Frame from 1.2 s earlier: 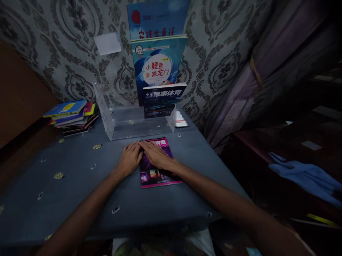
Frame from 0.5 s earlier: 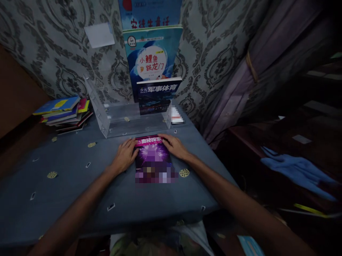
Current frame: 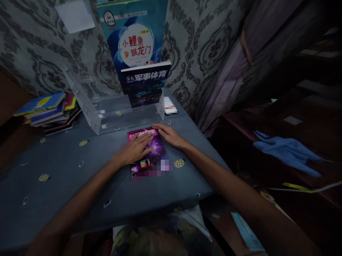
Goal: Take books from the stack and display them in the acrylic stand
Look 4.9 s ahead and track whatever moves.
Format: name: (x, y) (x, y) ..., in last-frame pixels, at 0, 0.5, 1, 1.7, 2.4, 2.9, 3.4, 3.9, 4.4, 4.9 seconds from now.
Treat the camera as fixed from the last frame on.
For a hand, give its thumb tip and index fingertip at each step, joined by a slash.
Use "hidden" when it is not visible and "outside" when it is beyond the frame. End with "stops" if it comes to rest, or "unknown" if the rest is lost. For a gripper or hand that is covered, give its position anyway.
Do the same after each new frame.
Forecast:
pink and purple magazine: (148, 152) (148, 152) (148, 152) (148, 152) (148, 152) (148, 150) (151, 136) (148, 56) (146, 78) (146, 85)
left hand: (153, 149)/(155, 138) (164, 161)/(169, 153) (165, 178)/(176, 169) (129, 135)/(135, 132) (129, 140)/(132, 136) (132, 139)/(131, 134) (136, 125)/(136, 122) (121, 56)/(123, 53) (126, 76)/(128, 72) (128, 90)/(129, 90)
right hand: (158, 130)/(151, 126) (157, 133)/(149, 128) (155, 136)/(149, 129) (141, 152)/(135, 147) (155, 156)/(152, 145) (158, 151)/(154, 143) (161, 131)/(161, 131) (167, 60)/(164, 62) (159, 75)/(157, 74) (163, 80)/(161, 75)

